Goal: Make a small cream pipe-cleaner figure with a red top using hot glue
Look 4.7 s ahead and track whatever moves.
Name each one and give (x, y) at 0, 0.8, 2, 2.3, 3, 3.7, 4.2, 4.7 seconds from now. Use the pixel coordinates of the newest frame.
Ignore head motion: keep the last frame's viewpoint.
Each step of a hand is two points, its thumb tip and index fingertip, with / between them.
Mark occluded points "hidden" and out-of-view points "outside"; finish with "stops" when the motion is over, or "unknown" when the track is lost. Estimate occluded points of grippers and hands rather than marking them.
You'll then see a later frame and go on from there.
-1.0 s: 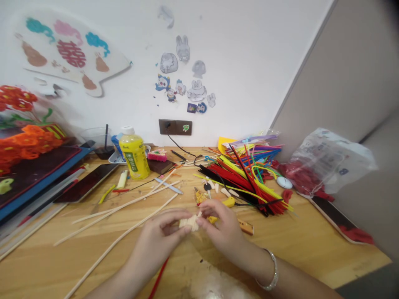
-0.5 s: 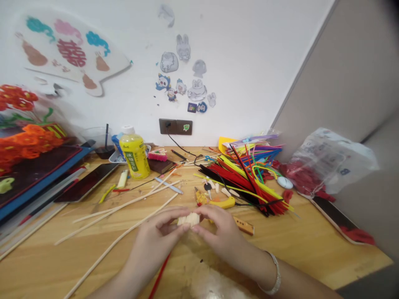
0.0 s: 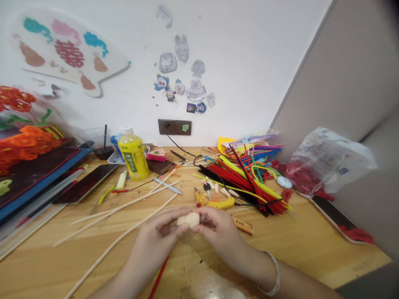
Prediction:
left hand: (188, 224)/(192, 214) (189, 225)/(191, 215) (191, 224)/(196, 212) (190, 225)/(195, 212) (188, 224)/(191, 214) (189, 226)/(193, 215) (188, 225)/(192, 214) (195, 228)/(197, 222)

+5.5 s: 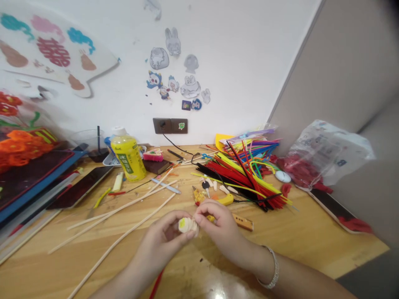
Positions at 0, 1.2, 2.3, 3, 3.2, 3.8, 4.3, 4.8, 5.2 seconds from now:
cream coiled pipe-cleaner figure: (188, 225) (170, 207) (171, 210) (171, 211) (172, 211) (171, 211) (169, 208) (175, 216) (181, 223)
yellow hot glue gun: (203, 198) (213, 202) (213, 204) (214, 204) (214, 204) (214, 204) (218, 197) (208, 200) (207, 196)
left hand: (198, 231)/(194, 222) (181, 210)/(174, 203) (181, 214)/(176, 205) (182, 212)/(177, 205) (181, 213)/(177, 205) (181, 213)/(176, 204) (175, 213)/(170, 203) (179, 221)/(179, 212) (186, 227)/(190, 218)
right hand: (194, 215)/(194, 224) (218, 213)/(205, 203) (217, 215)/(204, 208) (217, 214)/(208, 213) (217, 215)/(208, 212) (216, 215)/(210, 214) (218, 199)/(221, 198) (219, 200)/(210, 195) (200, 225)/(187, 218)

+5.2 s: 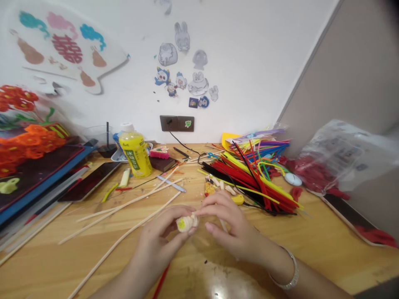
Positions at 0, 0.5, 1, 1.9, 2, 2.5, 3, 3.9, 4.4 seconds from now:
cream coiled pipe-cleaner figure: (187, 223) (191, 228) stops
left hand: (192, 227)/(196, 218) (195, 230)/(199, 223) (195, 230)/(201, 226) (196, 231)/(201, 227) (195, 231)/(200, 227) (196, 232)/(201, 227) (194, 231)/(200, 226) stops
right hand: (207, 226)/(194, 218) (204, 224)/(200, 223) (204, 223)/(202, 226) (204, 227)/(201, 228) (204, 227)/(201, 228) (203, 230)/(200, 232) (204, 231)/(199, 232) (202, 232)/(199, 234) (206, 234)/(197, 232)

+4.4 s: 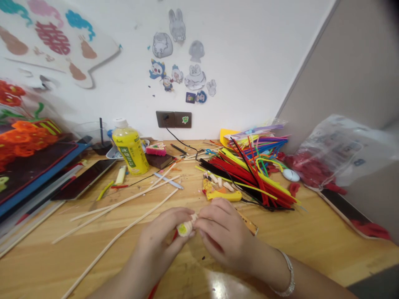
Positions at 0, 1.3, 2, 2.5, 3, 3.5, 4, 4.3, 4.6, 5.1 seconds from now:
left hand: (189, 227)/(195, 222) (192, 227)/(197, 222) (194, 232)/(196, 227) (194, 232)/(192, 222) (188, 228)/(191, 221) (188, 226)/(190, 221) (187, 230)/(188, 223) stops
right hand: (203, 231)/(194, 230) (202, 232)/(192, 231) (211, 228)/(202, 229) (200, 230)/(195, 214) (196, 234)/(191, 216) (195, 233)/(190, 214) (195, 234)/(190, 215) stops

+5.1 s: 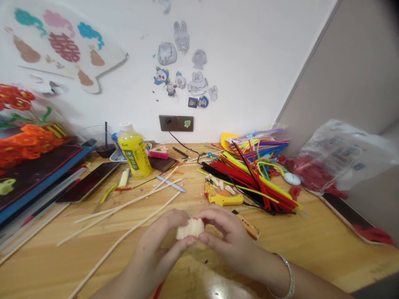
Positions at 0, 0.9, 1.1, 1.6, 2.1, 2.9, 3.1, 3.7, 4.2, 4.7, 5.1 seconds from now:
cream coiled pipe-cleaner figure: (190, 229) (189, 225) (190, 226) (188, 232) (192, 229) (192, 229) (194, 234) (184, 218) (184, 217) (179, 211) (180, 213)
yellow hot glue gun: (216, 199) (216, 199) (216, 199) (216, 199) (216, 199) (216, 199) (216, 199) (215, 200) (221, 188) (227, 207) (226, 209)
left hand: (191, 234)/(191, 228) (194, 229)/(192, 210) (197, 227)/(193, 209) (197, 221)/(199, 213) (198, 222)/(195, 214) (197, 222)/(198, 221) (195, 228)/(201, 224) (186, 212)/(187, 211) (184, 209)/(188, 208) (179, 204)/(182, 202) (179, 208)/(183, 205)
right hand: (199, 237)/(192, 220) (200, 229)/(190, 216) (198, 232)/(193, 220) (199, 229)/(194, 225) (202, 221)/(198, 226) (202, 222)/(200, 225) (201, 228)/(199, 230) (221, 203)/(214, 195) (223, 195)/(221, 191) (232, 219)/(217, 210) (230, 223)/(215, 215)

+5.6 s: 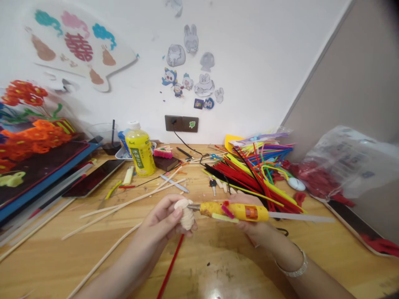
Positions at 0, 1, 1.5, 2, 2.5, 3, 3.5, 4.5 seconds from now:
cream coiled pipe-cleaner figure: (185, 213) (185, 213) (181, 213) (195, 236) (198, 240) (198, 237) stops
yellow hot glue gun: (233, 211) (232, 210) (223, 197) (212, 208) (211, 203) stops
left hand: (186, 206)/(188, 205) (185, 206)/(187, 205) (184, 202)/(188, 207) (202, 221)/(205, 232) (208, 227)/(210, 240) (207, 229)/(210, 234) (208, 230)/(209, 242) (196, 222)/(202, 209)
right hand: (237, 226)/(217, 210) (235, 225)/(221, 214) (227, 197)/(225, 194) (213, 218)/(204, 206) (205, 235)/(200, 228) (204, 233)/(200, 226) (205, 235)/(203, 235) (204, 237)/(193, 227)

